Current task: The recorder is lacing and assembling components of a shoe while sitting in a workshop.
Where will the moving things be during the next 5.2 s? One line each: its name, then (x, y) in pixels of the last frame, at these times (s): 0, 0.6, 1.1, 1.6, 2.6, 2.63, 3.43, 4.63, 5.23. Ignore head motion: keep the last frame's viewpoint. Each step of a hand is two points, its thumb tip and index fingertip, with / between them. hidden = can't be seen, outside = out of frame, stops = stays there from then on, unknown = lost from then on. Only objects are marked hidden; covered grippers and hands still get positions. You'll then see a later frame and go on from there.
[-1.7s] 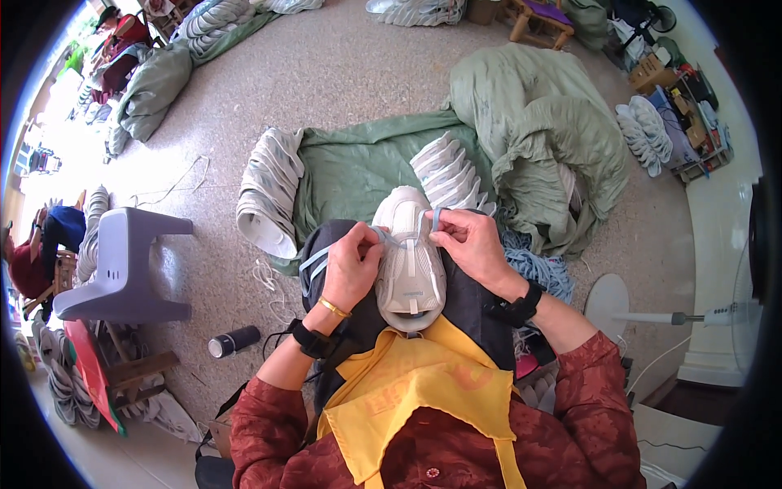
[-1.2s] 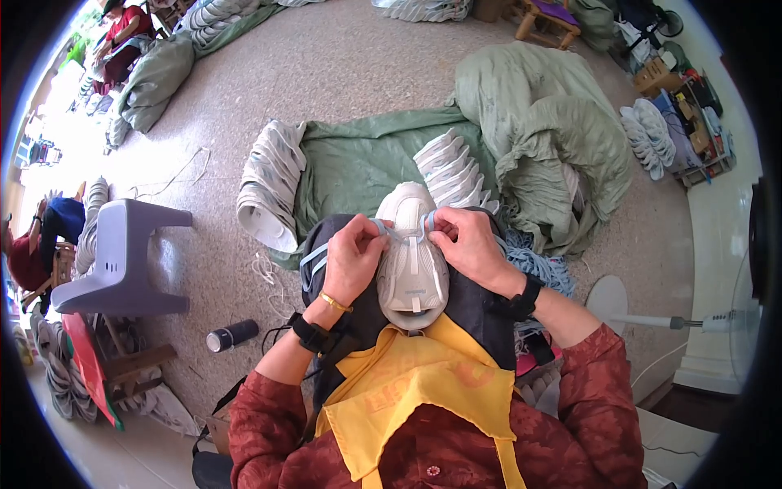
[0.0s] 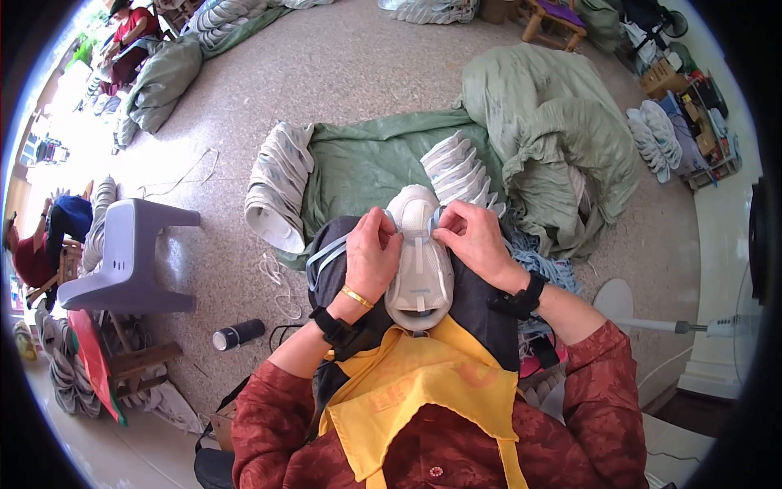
light blue shoelace: (415, 238) (416, 239) (419, 242) (424, 253) (420, 251) (420, 251) (418, 249) (403, 243) (409, 241)
left hand: (397, 234)/(388, 229) (411, 243)/(394, 233) (425, 247)/(403, 220) (426, 260)/(409, 239) (425, 258)/(403, 240) (425, 258)/(403, 240) (425, 257)/(403, 241) (400, 260)/(395, 239) (404, 254)/(401, 236)
right hand: (438, 229)/(445, 226) (437, 258)/(441, 233) (443, 243)/(439, 230) (450, 252)/(444, 246) (445, 250)/(446, 243) (445, 250)/(446, 243) (443, 260)/(441, 250) (417, 267)/(415, 259) (414, 251)/(418, 242)

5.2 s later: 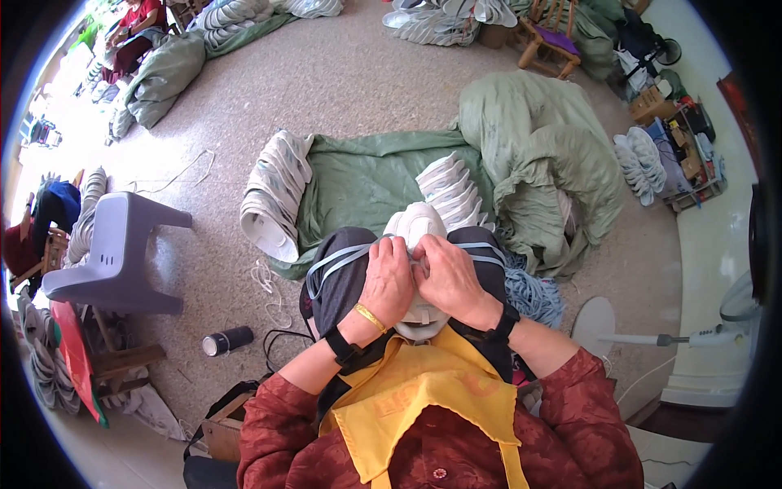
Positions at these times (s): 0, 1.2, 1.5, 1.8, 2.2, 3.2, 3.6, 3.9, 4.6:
light blue shoelace: (412, 254) (414, 256) (414, 260) (415, 259) (413, 260) (409, 261) (409, 261) (416, 261) (442, 260)
left hand: (406, 266)/(404, 249) (400, 266)/(405, 254) (402, 272)/(407, 261) (403, 275)/(406, 260) (401, 272)/(404, 256) (398, 265)/(398, 254) (398, 266)/(398, 256) (398, 263)/(398, 257) (456, 296)/(456, 291)
right hand: (416, 263)/(421, 255) (421, 257)/(426, 253) (423, 262)/(428, 257) (425, 262)/(431, 259) (421, 268)/(422, 261) (419, 269)/(419, 262) (415, 269)/(419, 264) (429, 278)/(433, 279) (493, 294)/(496, 289)

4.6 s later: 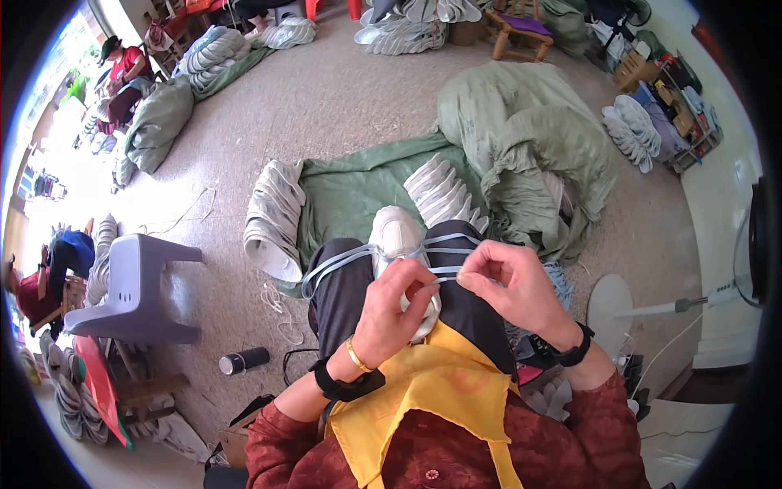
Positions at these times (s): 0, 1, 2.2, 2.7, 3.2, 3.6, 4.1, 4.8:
light blue shoelace: (409, 254) (428, 254) hidden (414, 235) (435, 257) (401, 275) (397, 272) (396, 267)
left hand: (431, 288)/(428, 282) (428, 269)/(424, 275) (404, 266)/(400, 232) (395, 250)/(397, 233) (403, 281)/(393, 272) (370, 357)/(361, 345) (281, 324)/(282, 339) (288, 317)/(283, 314)
right hand: (463, 280)/(467, 275) (435, 257)/(428, 251) unknown

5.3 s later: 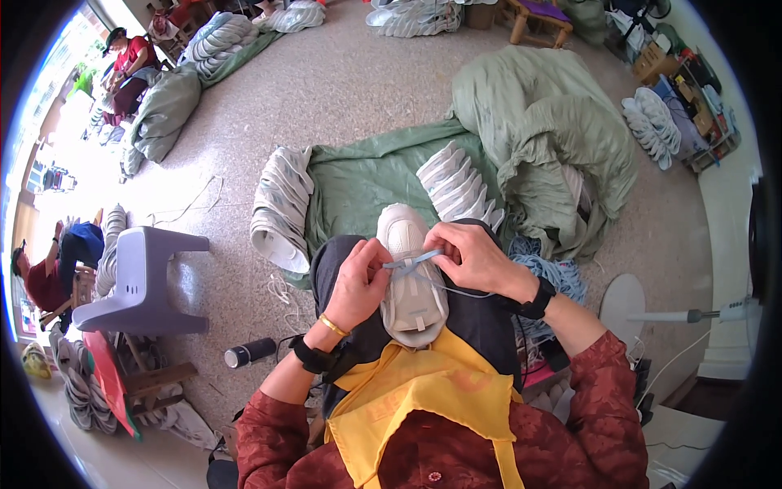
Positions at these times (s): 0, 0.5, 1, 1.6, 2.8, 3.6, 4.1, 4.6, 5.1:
left hand: (385, 269)/(385, 261) (390, 267)/(384, 267) (383, 259)/(380, 266) (379, 258)/(379, 264) (384, 260)/(381, 255) (388, 293)/(377, 290) (365, 321)/(355, 317) (365, 317)/(353, 311) (375, 308)/(379, 301)
right hand: (438, 256)/(433, 245) (435, 250)/(431, 247) (427, 234)/(425, 238) (425, 230)/(426, 235) (466, 296)/(472, 294) (429, 282)/(438, 269) (432, 283)/(438, 278) (444, 285)/(446, 282) (422, 260)/(417, 256)

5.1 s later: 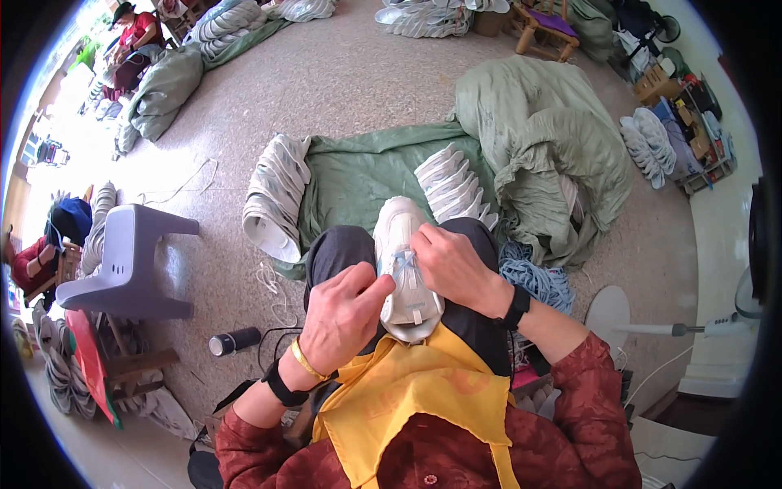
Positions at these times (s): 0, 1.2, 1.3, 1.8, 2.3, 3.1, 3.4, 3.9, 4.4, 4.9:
left hand: (377, 299)/(382, 292) (335, 306)/(333, 305) (326, 309)/(323, 308) (228, 306)/(228, 305) (158, 309)/(156, 313) (124, 301)/(123, 302) (124, 283)/(123, 284) (274, 324)/(267, 325) (374, 306)/(358, 303) (376, 260)/(359, 259)
right hand: (423, 255)/(418, 250) (467, 269)/(467, 264) (481, 269)/(481, 265) (574, 272)/(573, 268) (619, 281)/(618, 277) (639, 298)/(638, 296) (627, 286)/(624, 289) (518, 288)/(509, 285) (444, 253)/(439, 247) (440, 252)/(433, 244)

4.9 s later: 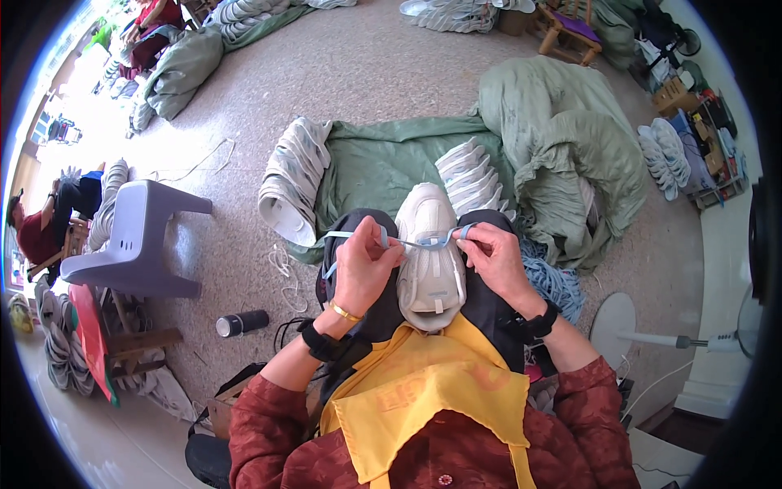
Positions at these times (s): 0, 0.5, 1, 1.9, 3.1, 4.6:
left hand: (398, 246)/(381, 244) (400, 242)/(383, 240) (409, 245)/(396, 240) (407, 245)/(392, 243) (412, 249)/(402, 247) (411, 260)/(413, 245)
right hand: (462, 242)/(456, 234) (462, 240)/(454, 234) (462, 236)/(455, 231) (452, 243)/(451, 238) (458, 249)/(460, 244) (427, 257)/(433, 251)

